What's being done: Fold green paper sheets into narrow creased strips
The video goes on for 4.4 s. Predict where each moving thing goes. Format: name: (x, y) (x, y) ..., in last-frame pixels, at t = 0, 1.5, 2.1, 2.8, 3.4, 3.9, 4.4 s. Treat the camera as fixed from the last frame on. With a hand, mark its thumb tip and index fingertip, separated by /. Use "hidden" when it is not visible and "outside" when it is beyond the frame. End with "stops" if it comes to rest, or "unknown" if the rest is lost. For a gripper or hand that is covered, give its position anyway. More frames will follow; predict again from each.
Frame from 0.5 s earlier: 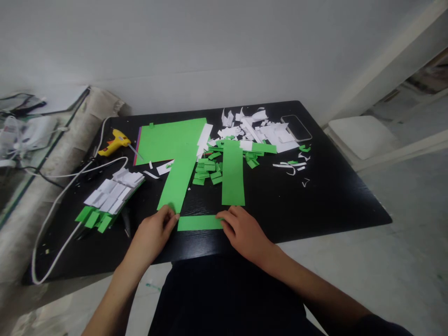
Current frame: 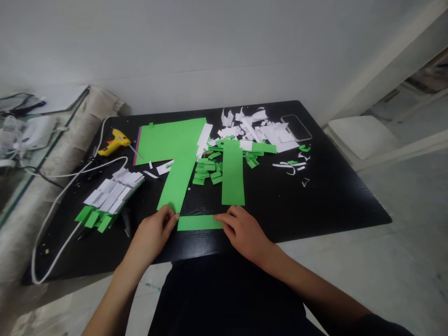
left hand: (179, 216)/(174, 222) (179, 214)/(174, 222) (216, 238)/(217, 219) (200, 234)/(198, 219) stops
right hand: (224, 222)/(213, 218) (223, 222)/(216, 220) (224, 221)/(216, 221) (212, 220)/(209, 222) (209, 213)/(210, 215) (233, 213)/(234, 218) (250, 212)/(253, 218)

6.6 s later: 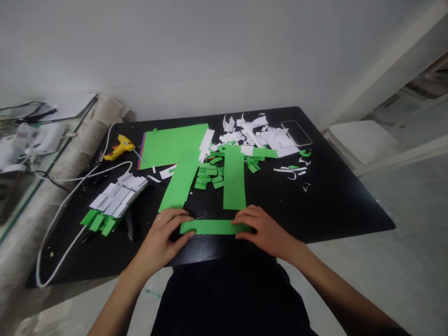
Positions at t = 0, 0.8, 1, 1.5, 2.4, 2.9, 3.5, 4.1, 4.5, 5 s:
green paper strip: (216, 227) (216, 227) (216, 213) (220, 180) (216, 176) (217, 175) (217, 179) (223, 212) (216, 197) (218, 198)
left hand: (192, 230)/(193, 220) (207, 238)/(208, 222) (204, 221)/(206, 210) (210, 186)/(210, 180) (196, 175)/(189, 167) (200, 181)/(197, 172) (198, 181)/(198, 180) (207, 191)/(207, 197) (194, 179)/(193, 185) (203, 185)/(201, 190)
right hand: (236, 237)/(230, 226) (237, 229)/(234, 225) (238, 212)/(235, 210) (230, 184)/(229, 174) (238, 170)/(244, 158) (234, 178)/(236, 169) (239, 170)/(239, 169) (218, 199)/(219, 200) (248, 200)/(250, 206) (256, 192)/(256, 197)

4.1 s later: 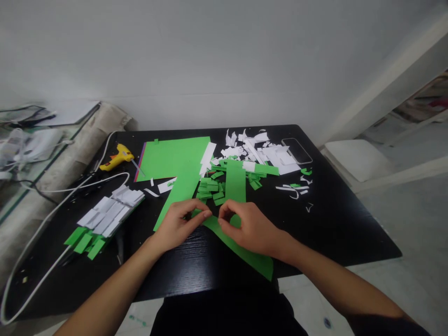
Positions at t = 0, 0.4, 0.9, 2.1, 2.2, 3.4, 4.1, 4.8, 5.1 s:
green paper strip: (225, 235) (218, 217) (219, 218) (223, 222) (222, 220) (222, 237) (229, 222) (243, 241) (240, 231)
left hand: (209, 211)/(208, 217) (195, 198)/(193, 203) (204, 203)/(201, 208) (206, 206)/(205, 208) (207, 205)/(205, 207) (216, 229)/(218, 231) (213, 217)/(210, 216) (214, 214)/(214, 205) (210, 205)/(210, 198)
right hand: (220, 221)/(221, 222) (251, 222)/(254, 228) (259, 213)/(259, 218) (266, 232)/(266, 232) (272, 228)/(272, 227) (221, 232)/(221, 239) (238, 222)/(242, 231) (219, 221)/(212, 213) (221, 207)/(217, 201)

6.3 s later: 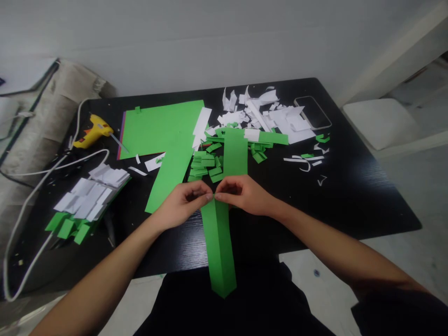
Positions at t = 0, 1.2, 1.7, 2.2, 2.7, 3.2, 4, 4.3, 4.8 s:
green paper strip: (219, 243) (222, 248) (214, 225) (212, 220) (213, 207) (214, 202) (212, 197) (210, 195) (215, 188)
left hand: (213, 195)/(212, 200) (207, 183)/(206, 186) (208, 181)/(198, 195) (202, 176)/(194, 190) (203, 179)/(193, 198) (207, 186)/(200, 205) (205, 184)/(197, 205) (205, 184)/(196, 204) (213, 199)/(209, 191)
right hand: (211, 199)/(216, 198) (215, 185)/(219, 182) (215, 189)/(224, 189) (212, 192)/(223, 197) (219, 180)/(226, 187) (215, 188)/(220, 193) (216, 186)/(224, 192) (215, 190)/(221, 194) (215, 187)/(228, 193)

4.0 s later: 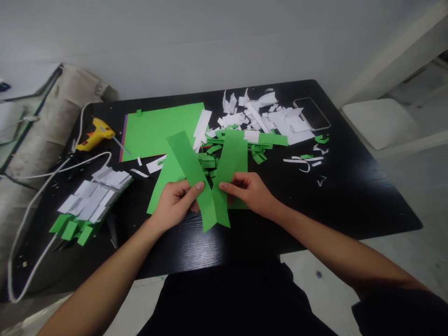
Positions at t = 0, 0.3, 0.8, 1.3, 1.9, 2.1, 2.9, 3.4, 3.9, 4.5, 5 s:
green paper strip: (213, 198) (211, 196) (217, 189) (267, 141) stops
green paper strip: (239, 163) (239, 163) (239, 163) (239, 163) (235, 170) (237, 170) (224, 197) (220, 221) (212, 229) (210, 239) (201, 235)
left hand: (206, 185)/(198, 206) (206, 185)/(197, 205) (214, 200)/(209, 192) (214, 197)/(215, 184) (218, 200)/(222, 190) (221, 208)/(230, 192) (204, 192)/(207, 201) (215, 199)/(217, 184) (219, 202)/(218, 187) (221, 216)/(221, 199) (210, 215)/(226, 197)
right hand: (217, 187)/(225, 193) (216, 191)/(222, 195) (216, 188)/(229, 194) (275, 136)/(276, 128) (241, 164)/(241, 162) (240, 164)/(239, 161) (228, 177)/(228, 155) (210, 199)/(217, 190) (210, 195)/(215, 190) (213, 196)/(217, 185) (215, 190)/(215, 187)

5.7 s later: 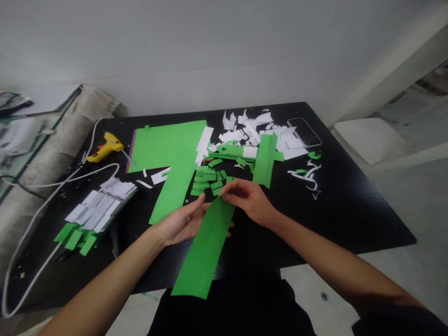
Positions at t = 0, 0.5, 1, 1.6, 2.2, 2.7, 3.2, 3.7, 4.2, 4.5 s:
green paper strip: (206, 245) (195, 234) (197, 243) (193, 245) (194, 249) (191, 251) (190, 252) stops
left hand: (205, 194)/(225, 217) (216, 207)/(221, 212) (220, 210)/(220, 213) (218, 205)/(207, 213) (213, 203)/(203, 212) (215, 206)/(208, 215) stops
right hand: (221, 197)/(222, 193) (223, 195)/(220, 189) (217, 202)/(219, 194) (217, 204)/(215, 197) (218, 212)/(215, 200) (215, 214)/(214, 206) stops

